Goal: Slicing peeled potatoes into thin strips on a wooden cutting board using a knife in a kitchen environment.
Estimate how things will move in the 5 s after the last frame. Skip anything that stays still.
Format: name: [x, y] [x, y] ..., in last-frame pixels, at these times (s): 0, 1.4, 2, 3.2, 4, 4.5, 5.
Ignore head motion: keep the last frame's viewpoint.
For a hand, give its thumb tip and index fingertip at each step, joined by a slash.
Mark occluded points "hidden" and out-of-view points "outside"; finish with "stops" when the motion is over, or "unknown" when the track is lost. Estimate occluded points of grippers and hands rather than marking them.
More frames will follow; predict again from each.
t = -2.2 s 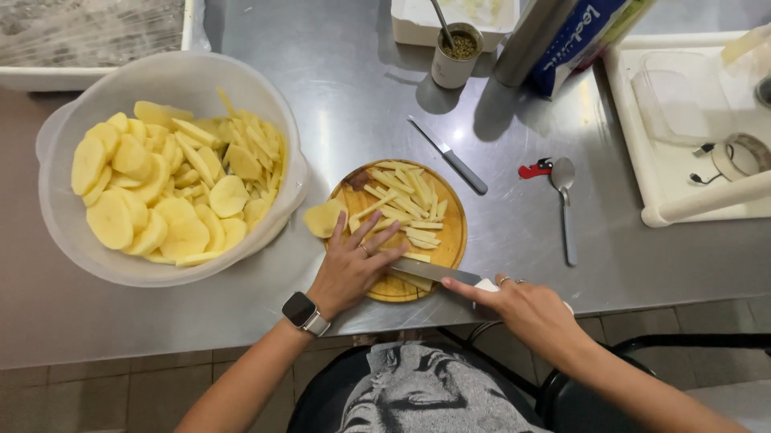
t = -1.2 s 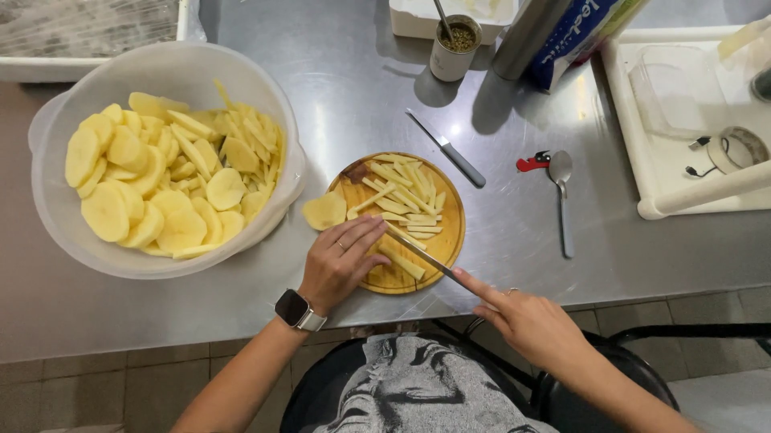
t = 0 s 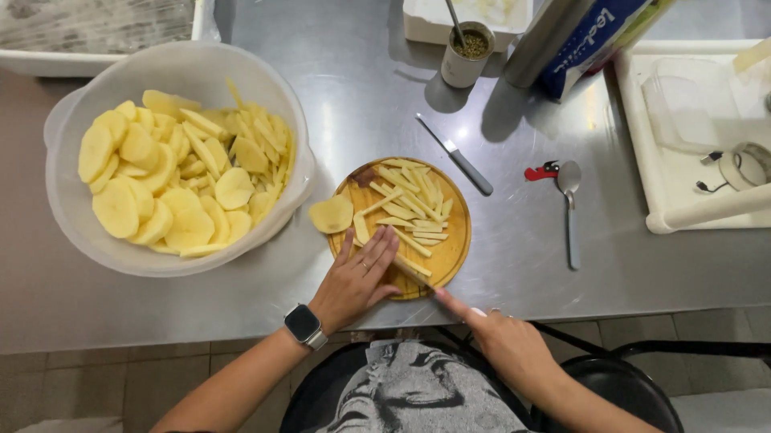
large white-handled knife: [434, 290] [445, 271] [461, 260] [429, 279] stops
narrow potato piece: [361, 227] [361, 227] hidden [408, 276] stops
left hand: [404, 290]/[398, 239] [375, 206]/[390, 198] [407, 261]/[398, 251] [398, 284]/[399, 261] [399, 277]/[396, 262] stops
right hand: [478, 327]/[441, 290] [478, 312]/[454, 266] [491, 307]/[473, 259] [451, 312]/[429, 273] [450, 309]/[427, 272] stops

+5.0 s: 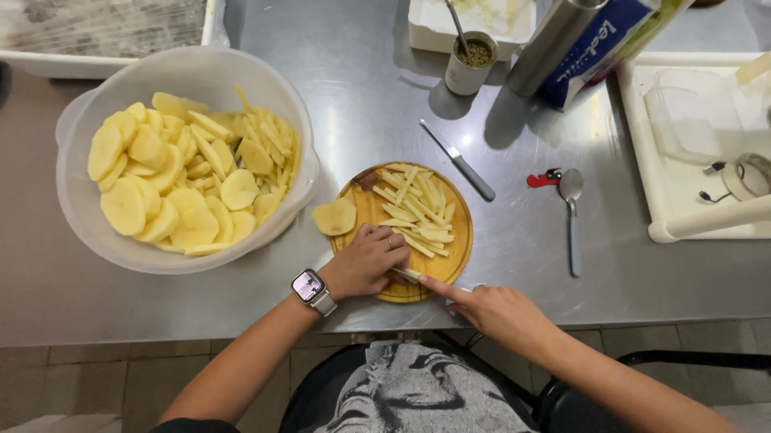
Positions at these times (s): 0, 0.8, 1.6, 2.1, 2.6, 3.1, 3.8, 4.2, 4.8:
large white-handled knife: [424, 281] [462, 281] [482, 244] [480, 241] [412, 297] [467, 245] [432, 274] [412, 261] [422, 271]
narrow potato piece: [407, 273] [409, 261] [403, 219] hidden hidden hidden hidden hidden hidden
round potato slice: [335, 216] [335, 216] [335, 216] [335, 216] [344, 215] [380, 259] [390, 263] stops
left hand: [401, 278]/[399, 265] [413, 273]/[411, 261] [396, 229]/[412, 215] [374, 252]/[367, 260] [338, 224]/[334, 184] [377, 273]/[382, 269] [375, 278]/[389, 271] stops
right hand: [449, 309]/[423, 274] [504, 313]/[465, 272] [525, 284]/[491, 240] [523, 280]/[493, 238] [450, 330]/[420, 293] [485, 286]/[474, 240] [463, 316]/[437, 271] [441, 300]/[416, 261] [450, 314]/[430, 269]

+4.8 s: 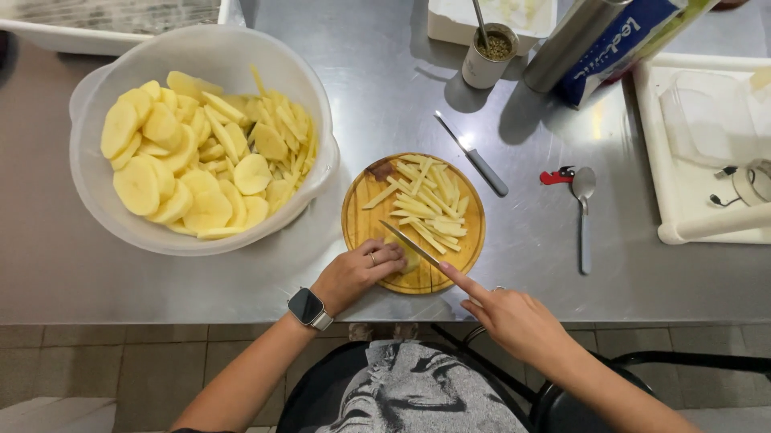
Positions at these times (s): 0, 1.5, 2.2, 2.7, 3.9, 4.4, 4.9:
large white-handled knife: [436, 263] [420, 262] [409, 255] [393, 240] [391, 235] [411, 261] [413, 262]
left hand: [388, 267]/[404, 261] [389, 264]/[400, 264] [390, 262]/[395, 264] [388, 263]/[394, 267] [393, 264]/[394, 265] [386, 259]/[389, 262] [387, 258]/[388, 262]
right hand: [463, 307]/[444, 262] [450, 303]/[427, 260] [437, 295]/[417, 253] [419, 277]/[398, 239] [414, 272]/[394, 237] [438, 303]/[417, 258] [441, 304]/[421, 260]

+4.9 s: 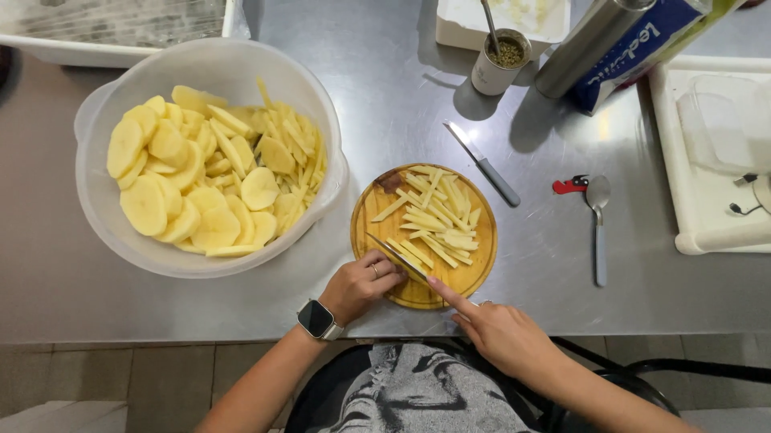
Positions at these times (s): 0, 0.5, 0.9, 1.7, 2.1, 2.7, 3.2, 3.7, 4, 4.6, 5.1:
large white-handled knife: [424, 278] [426, 284] [427, 280] [419, 270] [429, 281] [462, 264] [471, 293] [495, 262] [500, 270] [483, 290] [492, 281]
round potato slice: [402, 269] [407, 268] [409, 266] [406, 255] [406, 261] [427, 248] hidden hidden hidden hidden hidden
left hand: [397, 273]/[399, 277] [394, 270]/[394, 278] [398, 273]/[398, 277] [404, 274]/[394, 225] [392, 265]/[404, 235] [429, 254]/[444, 254] [373, 222]/[401, 213] [409, 234]/[396, 228] [396, 207]/[395, 215] [377, 245]/[379, 246] [382, 247]/[383, 243]
right hand: [453, 321]/[432, 276] [460, 324]/[433, 279] [457, 320]/[432, 276] [456, 310]/[422, 263] [466, 314]/[418, 279] [486, 291]/[467, 258] [498, 336]/[505, 312] [524, 313]/[535, 293] [527, 320]/[539, 299] [517, 334]/[526, 313] [524, 329]/[533, 309]

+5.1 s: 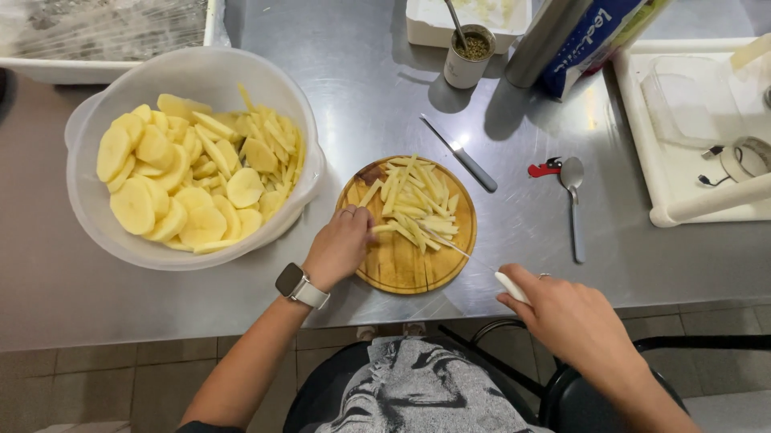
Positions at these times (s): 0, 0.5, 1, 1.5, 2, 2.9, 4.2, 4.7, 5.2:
large white-handled knife: [470, 257] [486, 240] [460, 224] [477, 232] [466, 243] [431, 263] [427, 266] [424, 266] [397, 236]
round potato slice: [260, 155] [260, 155] [260, 155] [255, 153] [397, 251] stops
left hand: [367, 235]/[367, 231] [386, 211]/[393, 187] [349, 195]/[366, 169] [242, 160]/[245, 159] [401, 248]/[402, 247] [380, 271]/[396, 258] [379, 272]/[394, 266] [383, 275]/[395, 269] [383, 269]/[394, 274]
right hand: [502, 300]/[511, 281] [513, 287]/[526, 268] [489, 279]/[495, 252] [503, 285]/[511, 258] [485, 288]/[487, 237] [472, 308]/[438, 262] [457, 307]/[434, 265] [462, 307]/[432, 265] [422, 271]/[400, 235]

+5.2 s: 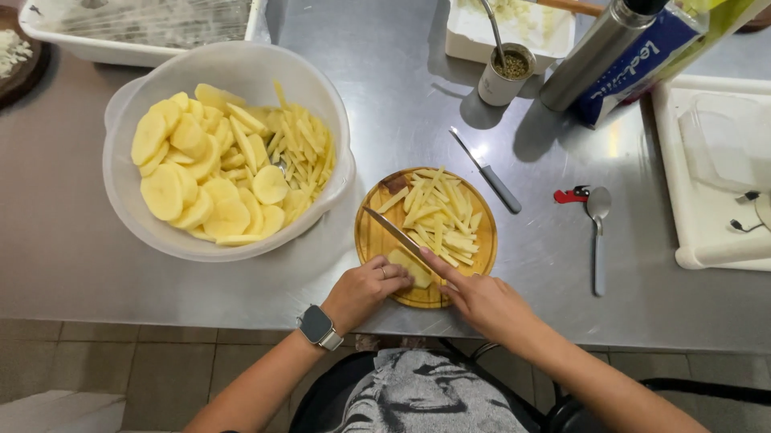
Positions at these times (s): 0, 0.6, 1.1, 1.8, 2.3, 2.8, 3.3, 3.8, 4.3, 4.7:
large white-handled knife: [418, 250] [438, 287] [421, 271] [432, 287] [427, 283] [419, 280] [431, 284] [412, 277] [440, 293] [422, 287]
left hand: [399, 282]/[409, 287] [398, 284]/[406, 285] [397, 287]/[407, 285] [397, 282]/[403, 284] [392, 281]/[405, 283] [389, 280]/[405, 281] [389, 280]/[396, 274] [385, 274]/[397, 279] [390, 275]/[395, 273] [387, 270]/[390, 274]
right hand: [439, 289]/[420, 249] [468, 333]/[446, 286] [452, 313]/[427, 270] [463, 332]/[440, 286] [459, 329]/[434, 282] [452, 319]/[424, 276] [458, 331]/[439, 281] [440, 316]/[417, 273] [463, 338]/[451, 290] [446, 333]/[429, 286]

